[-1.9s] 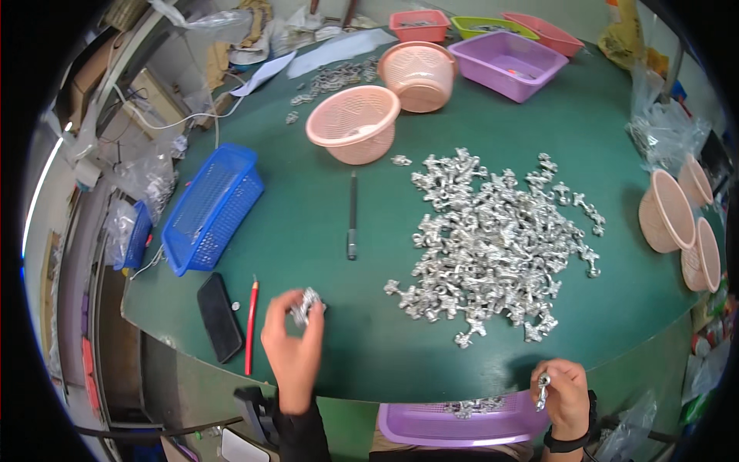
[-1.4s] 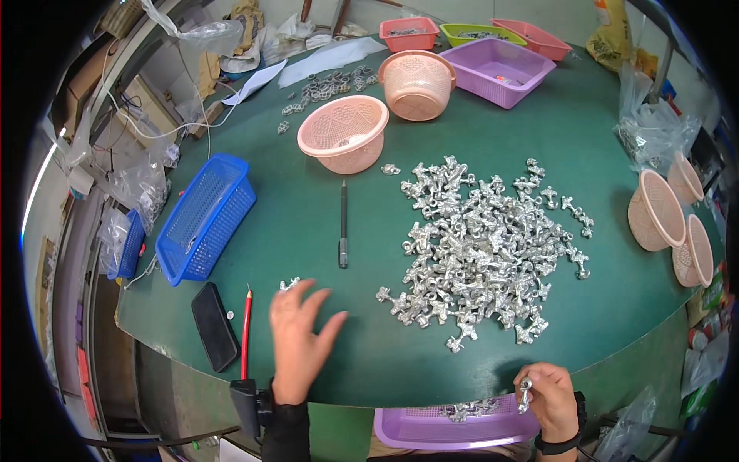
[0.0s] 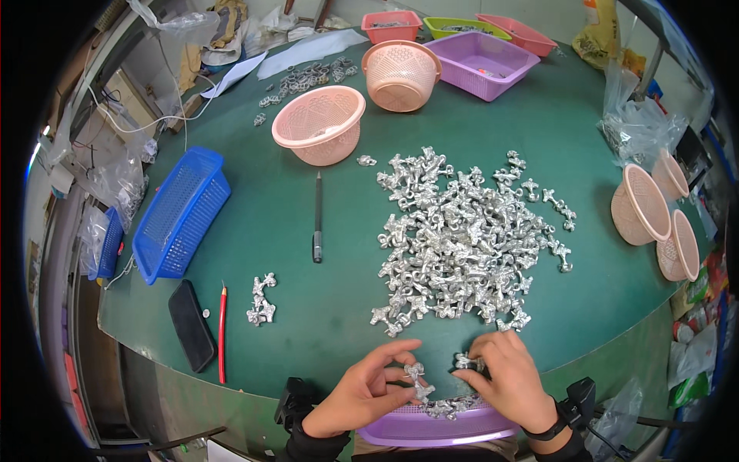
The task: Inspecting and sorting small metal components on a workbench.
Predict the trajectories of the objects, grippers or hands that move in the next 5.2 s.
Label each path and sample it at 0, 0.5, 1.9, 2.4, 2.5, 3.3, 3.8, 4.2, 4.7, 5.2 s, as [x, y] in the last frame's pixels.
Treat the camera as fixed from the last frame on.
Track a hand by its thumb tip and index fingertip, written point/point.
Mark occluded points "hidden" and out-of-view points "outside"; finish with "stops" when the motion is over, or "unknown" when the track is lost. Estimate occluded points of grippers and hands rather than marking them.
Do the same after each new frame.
silver metal casting: [419, 382] [429, 382] [450, 398] [452, 401] [453, 401] [454, 404] [455, 407] [452, 403] [455, 421] [458, 420]
silver metal casting: [466, 363] [476, 363] [483, 392] [485, 394] [485, 394] [480, 399] [482, 397] [495, 388] [486, 385] [486, 386]
left hand: [411, 393]/[417, 342] [421, 402]/[431, 348] [440, 421]/[455, 362] [442, 424]/[457, 367] unknown
right hand: [466, 374]/[475, 353] [479, 378]/[481, 349] [491, 388]/[477, 372] [491, 389]/[476, 375] [491, 389]/[476, 375] [488, 391]/[469, 377] [490, 392]/[478, 381] [493, 392]/[493, 369] [496, 376]/[477, 373] [494, 375]/[479, 372]

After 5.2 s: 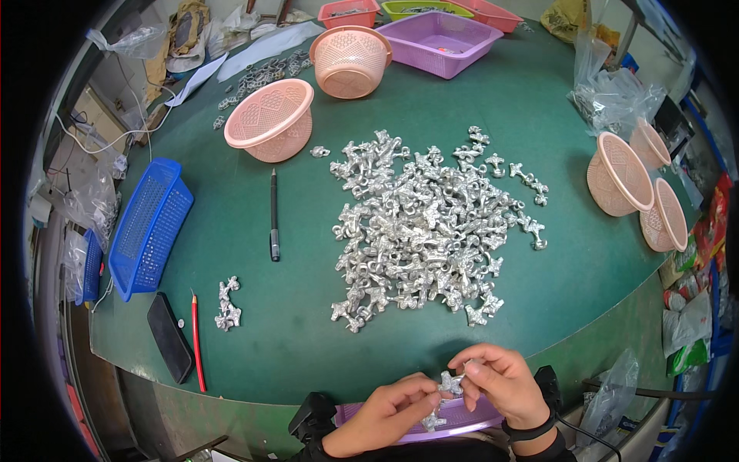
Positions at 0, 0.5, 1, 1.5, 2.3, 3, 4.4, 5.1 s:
silver metal casting: [434, 415] [401, 416] [263, 364] [243, 335] stops
silver metal casting: [456, 380] [416, 400] [237, 342] [212, 311] stops
silver metal casting: hidden hidden hidden [350, 313] [373, 378] [392, 378] [415, 372] [414, 374]
silver metal casting: hidden hidden hidden hidden [397, 342] [435, 330] [443, 380] [442, 381]
left hand: [436, 403]/[446, 398] [392, 371]/[432, 385] [256, 330]/[252, 331] [336, 330]/[312, 302] [380, 387]/[357, 370] [385, 396]/[388, 362] [420, 400]/[397, 356] unknown
right hand: [467, 367]/[451, 364] [422, 458]/[414, 445] [499, 335]/[506, 318] [405, 324]/[397, 304] [410, 357]/[407, 338] [438, 346]/[448, 317] [449, 409]/[434, 354] [447, 411]/[435, 356]

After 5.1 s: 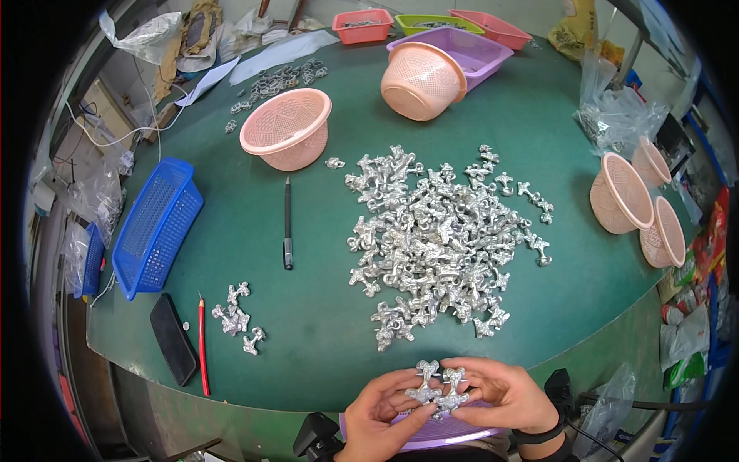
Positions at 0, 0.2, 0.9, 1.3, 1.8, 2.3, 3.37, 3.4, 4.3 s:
silver metal casting: [425, 382] [425, 383] [425, 382] [425, 381] [424, 381] [423, 384] [229, 324] stops
silver metal casting: [451, 389] [452, 390] [452, 390] [452, 390] [451, 390] [449, 390] [437, 430] [432, 431] hidden
right hand: [456, 418]/[445, 365] [456, 418]/[445, 365] [455, 418]/[445, 364] [456, 417]/[445, 364] [454, 419]/[445, 365] [458, 394]/[458, 391] [450, 436]/[448, 422] [446, 439]/[445, 425] [446, 339]/[448, 329]

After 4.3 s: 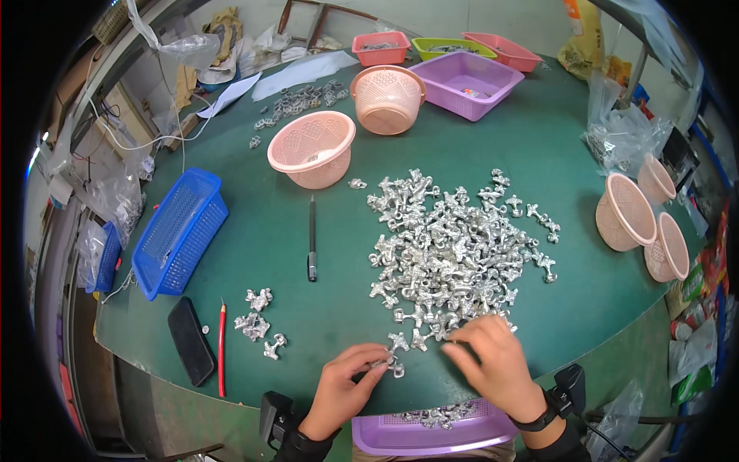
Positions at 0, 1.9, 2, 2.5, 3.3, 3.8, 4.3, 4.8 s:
silver metal casting: [389, 365] [415, 380] [415, 382] [423, 382] [432, 396] [448, 401] stops
silver metal casting: hidden [472, 378] [472, 379] [473, 384] [481, 393] [470, 403] stops
left hand: [389, 373]/[385, 353] [419, 391]/[401, 381] [421, 394]/[402, 385] [432, 392]/[413, 384] [430, 407]/[424, 381] [447, 417]/[457, 382] [434, 400]/[453, 383] [433, 398]/[453, 383]
right hand: [457, 348]/[459, 338] [492, 382]/[493, 376] [491, 385]/[495, 377] [476, 398]/[483, 371] [492, 396]/[491, 368] [481, 403]/[472, 378] [488, 396]/[473, 378] [490, 394]/[475, 376]

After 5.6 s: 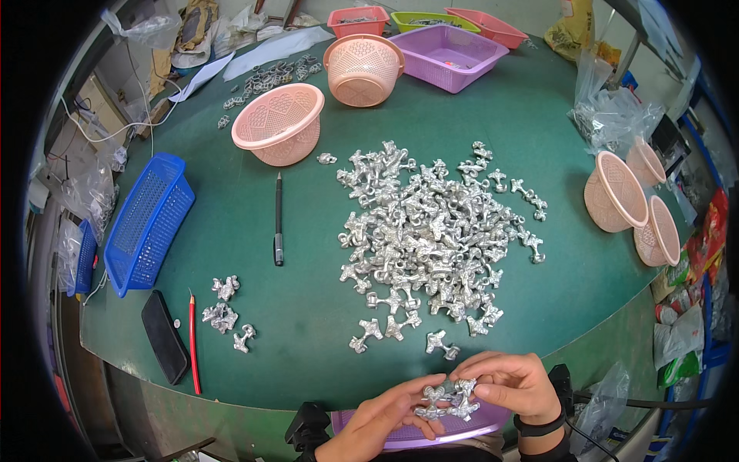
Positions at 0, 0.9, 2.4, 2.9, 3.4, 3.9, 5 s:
silver metal casting: [433, 402] [436, 402] [433, 406] [434, 407] [434, 407] [436, 402] [361, 415]
silver metal casting: hidden hidden [465, 397] [465, 400] [466, 401] [467, 397] [455, 435]

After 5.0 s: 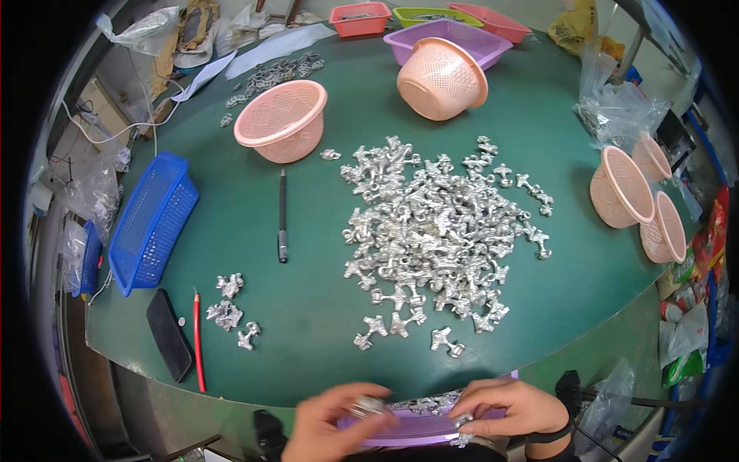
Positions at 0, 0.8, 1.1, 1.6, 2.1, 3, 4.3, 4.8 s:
silver metal casting: [369, 408] [226, 295] stops
silver metal casting: [369, 333] [383, 332] [389, 361] [394, 362] [418, 382] stops
silver metal casting: [447, 342] [458, 354] [466, 354] [462, 354] [472, 343] [454, 376] [453, 373] hidden
left hand: [380, 414]/[384, 389] [377, 349]/[369, 331] [377, 359]/[370, 343] [404, 373]/[387, 366] [422, 399]/[430, 369] [430, 409]/[434, 372] stops
right hand: [469, 424]/[455, 408] [468, 371]/[474, 350] [480, 366]/[481, 346] [471, 362]/[482, 340] [478, 357]/[482, 332] [483, 381]/[464, 356] [484, 380]/[463, 356] unknown

